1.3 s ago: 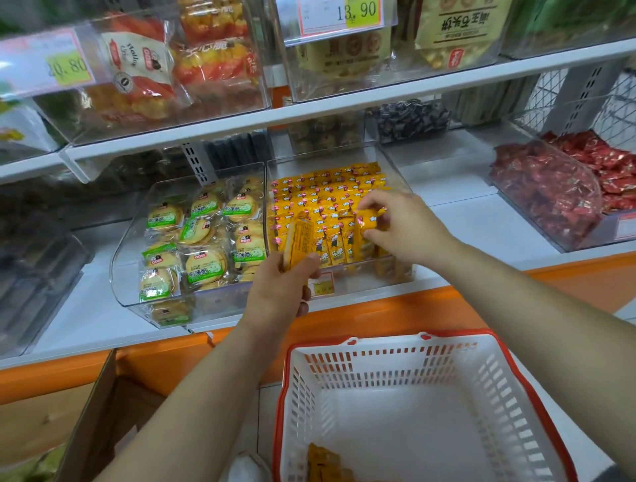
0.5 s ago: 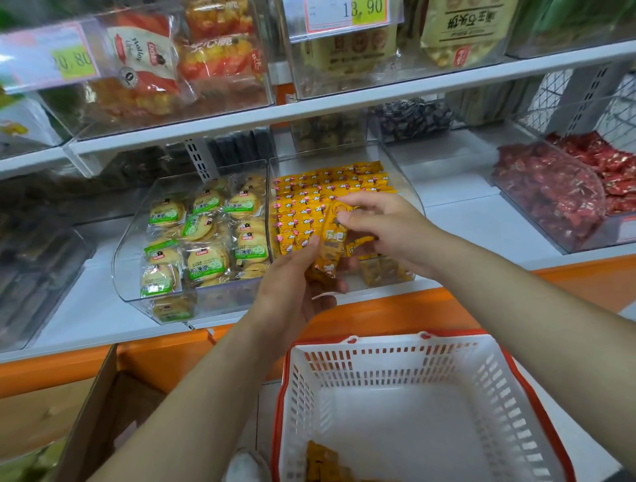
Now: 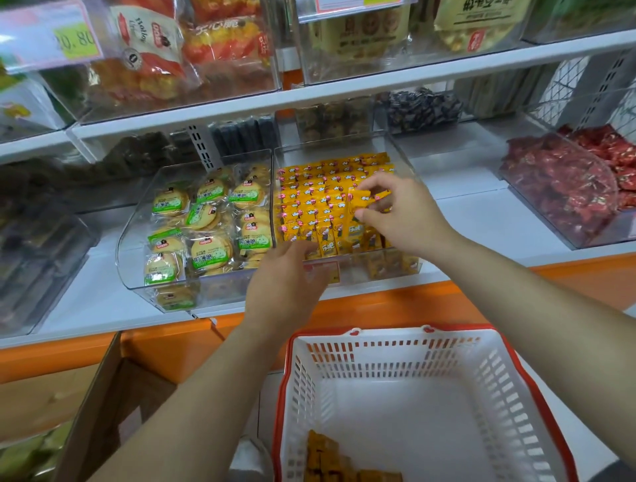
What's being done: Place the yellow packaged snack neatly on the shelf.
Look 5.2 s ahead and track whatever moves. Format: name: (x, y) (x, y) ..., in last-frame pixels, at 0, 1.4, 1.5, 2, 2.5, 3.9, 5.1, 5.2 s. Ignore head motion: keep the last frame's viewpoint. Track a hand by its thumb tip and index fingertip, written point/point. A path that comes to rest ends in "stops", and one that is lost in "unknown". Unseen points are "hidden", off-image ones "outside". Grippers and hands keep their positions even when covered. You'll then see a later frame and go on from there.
yellow snack bar: hidden hidden hidden outside (441, 397) (423, 295) (330, 218) (333, 231)
yellow snack bar: hidden hidden hidden (415, 460) (456, 365) (358, 279) (273, 248) (272, 248)
yellow snack bar: hidden hidden hidden (367, 437) (392, 362) hidden hidden hidden
yellow snack bar: hidden hidden hidden (360, 418) (370, 350) (328, 277) (242, 250) (242, 249)
left hand: (326, 266)/(313, 242) (358, 465)/(336, 439) (359, 470)/(337, 442) (374, 434)/(356, 406) (399, 368)/(393, 354) (392, 277)/(354, 264) (286, 240)/(271, 237) (285, 240)/(270, 236)
right hand: (354, 209)/(353, 190) outside/(367, 471) outside/(382, 481) outside (421, 382)/(419, 362) (403, 251)/(381, 264) (321, 226)/(324, 199) (329, 234)/(321, 214)

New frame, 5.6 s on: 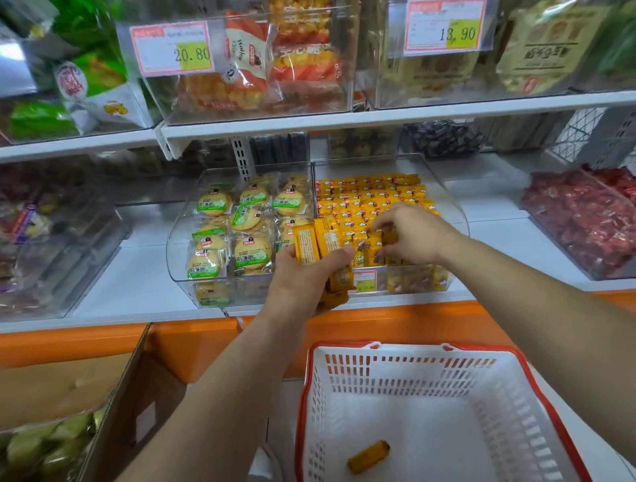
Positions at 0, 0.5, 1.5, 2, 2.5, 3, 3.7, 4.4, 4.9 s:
yellow snack bar: (334, 252) (395, 263) (374, 220) (355, 243) hidden hidden hidden hidden hidden
yellow snack bar: hidden (382, 262) (320, 253) (317, 257) (351, 262) (374, 257) (359, 216) (345, 244) hidden
yellow snack bar: (307, 250) (362, 261) (295, 247) (292, 249) (327, 256) (333, 265) (297, 248) (299, 251) (352, 262)
left hand: (351, 247)/(330, 243) (423, 280)/(372, 251) (333, 245)/(318, 237) (327, 247)/(310, 239) (356, 261)/(345, 242) (354, 264)/(353, 263) (316, 242)/(313, 245) (312, 247)/(301, 242) (376, 269)/(360, 257)
right hand: (378, 253)/(372, 227) (387, 263)/(397, 259) (380, 235)/(381, 212) (357, 258)/(347, 235) (345, 229)/(341, 216) (390, 252)/(386, 228) (360, 210)/(371, 190) (341, 245)/(345, 229) (360, 252)/(353, 239)

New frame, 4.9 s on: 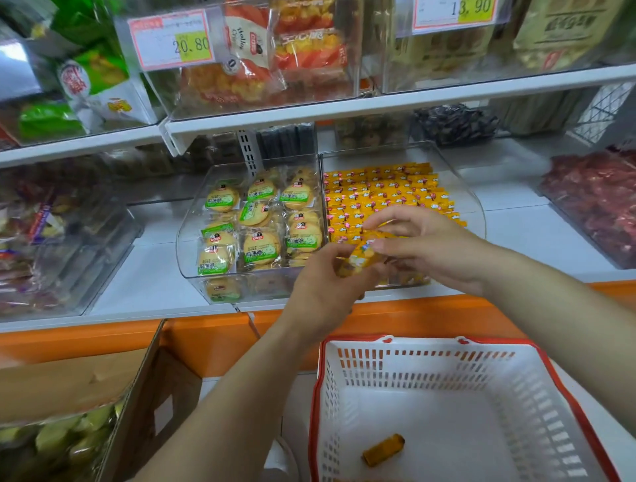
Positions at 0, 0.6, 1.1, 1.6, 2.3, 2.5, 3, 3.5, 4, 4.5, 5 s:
yellow snack bar: (362, 254) (367, 243) (356, 225) (339, 247) hidden hidden hidden hidden hidden hidden hidden
yellow snack bar: hidden hidden hidden hidden hidden hidden hidden (438, 479) (433, 421) (509, 302) (506, 275)
yellow snack bar: hidden hidden hidden hidden hidden hidden hidden outside (443, 448) (488, 326) (475, 290)
yellow snack bar: hidden hidden hidden hidden hidden hidden hidden outside (391, 443) (435, 333) (442, 296)
yellow snack bar: (383, 449) (383, 449) (383, 449) (383, 449) (383, 449) (389, 450) (386, 450) (391, 475) (387, 423) (417, 304) (411, 282)
left hand: (386, 261)/(369, 250) (372, 258)/(353, 240) (342, 265)/(322, 258) (345, 265)/(323, 258) (395, 438)/(382, 423) (392, 448)/(372, 426) (392, 456)/(378, 456) outside/(379, 469) (399, 442)/(379, 424) (450, 316)/(441, 326) (489, 300)/(440, 269)
right hand: (369, 244)/(362, 231) (372, 234)/(368, 217) (358, 223)/(364, 204) (339, 251)/(332, 235) (418, 442)/(419, 430) outside/(399, 468) outside outside (429, 442)/(440, 441) (489, 320)/(469, 314) (490, 285)/(474, 277)

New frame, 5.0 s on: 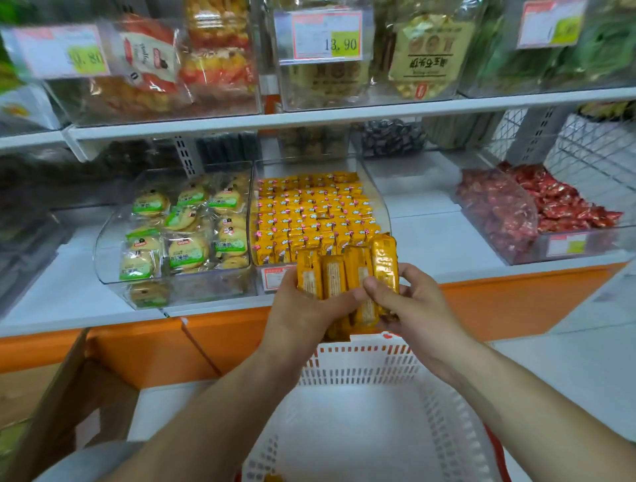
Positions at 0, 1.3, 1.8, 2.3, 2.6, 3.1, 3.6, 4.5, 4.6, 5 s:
yellow snack bar: (386, 272) (387, 213) (370, 249) (370, 258) (370, 250) hidden hidden hidden hidden hidden
yellow snack bar: (362, 286) (312, 258) (317, 256) (322, 260) (335, 265) (362, 258) (359, 264) (375, 216) (363, 215) (365, 244)
yellow snack bar: (335, 292) (290, 262) (295, 260) (301, 264) (313, 268) (324, 274) (322, 277) (293, 260) stops
yellow snack bar: (309, 281) (265, 252) (272, 248) (278, 251) (289, 255) (300, 257) (296, 262) (266, 247) stops
left hand: (367, 295)/(338, 269) (317, 267)/(290, 244) (322, 260)/(293, 241) (326, 262)/(294, 239) (334, 266)/(308, 245) (346, 276)/(334, 257) (344, 278)/(327, 261) (315, 258)/(297, 247) (318, 257)/(298, 248) (311, 261)/(298, 249)
right hand: (368, 281)/(367, 275) (386, 217)/(392, 193) (372, 245)/(363, 232) (372, 252)/(361, 246) (361, 260)/(359, 237) (368, 260)/(358, 226) (364, 257)/(349, 228) (376, 215)/(388, 192) (372, 213)/(385, 193) (356, 246)/(358, 244)

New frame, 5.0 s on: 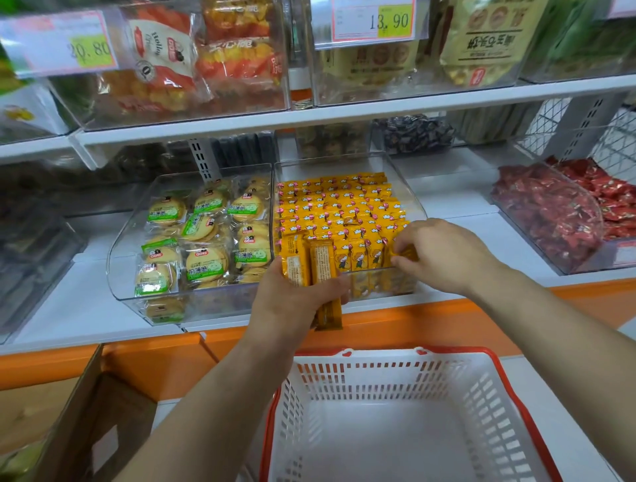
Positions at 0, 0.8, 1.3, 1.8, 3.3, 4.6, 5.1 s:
yellow snack bar: (325, 280) (377, 295) (393, 290) (381, 264) hidden hidden hidden
yellow snack bar: (295, 265) (332, 278) (332, 279) (312, 265) (358, 296) (356, 239) (362, 259)
left hand: (347, 277)/(330, 262) (370, 293)/(368, 274) (374, 302)/(361, 273) (353, 280)/(338, 262) (383, 324)/(361, 267) (358, 235)/(352, 215) (370, 263)/(368, 250)
right hand: (393, 256)/(394, 253) (378, 271)/(363, 254) (414, 261)/(423, 266) (390, 258)/(383, 234) (345, 263)/(343, 259) (406, 267)/(404, 244) (400, 263)/(421, 204)

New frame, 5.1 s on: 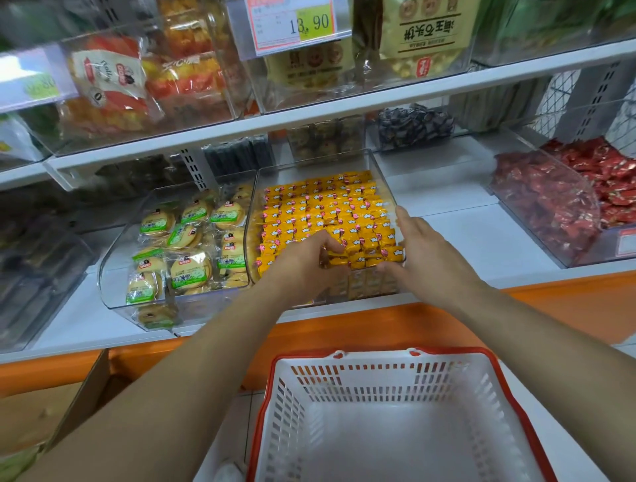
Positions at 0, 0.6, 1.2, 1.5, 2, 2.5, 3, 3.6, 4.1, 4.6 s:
pair of yellow snack bars: hidden hidden outside outside outside outside outside outside (372, 408) (356, 386)
yellow snack bar: hidden hidden outside outside outside hidden hidden outside (301, 394) (290, 379)
pink snack bar: hidden hidden outside outside outside outside outside outside (342, 382) (335, 366)
left hand: (344, 265)/(341, 251) (339, 277)/(340, 251) (267, 468)/(252, 462) (267, 481)/(261, 475) (269, 476)/(272, 458) (314, 480)/(308, 451) outside outside (352, 362)/(344, 355) (342, 344)/(334, 331)
right hand: (375, 263)/(394, 202) (381, 264)/(398, 215) (326, 481)/(331, 458) outside outside outside outside/(381, 478) (360, 456)/(382, 480) (340, 336)/(343, 363) (344, 307)/(336, 344)

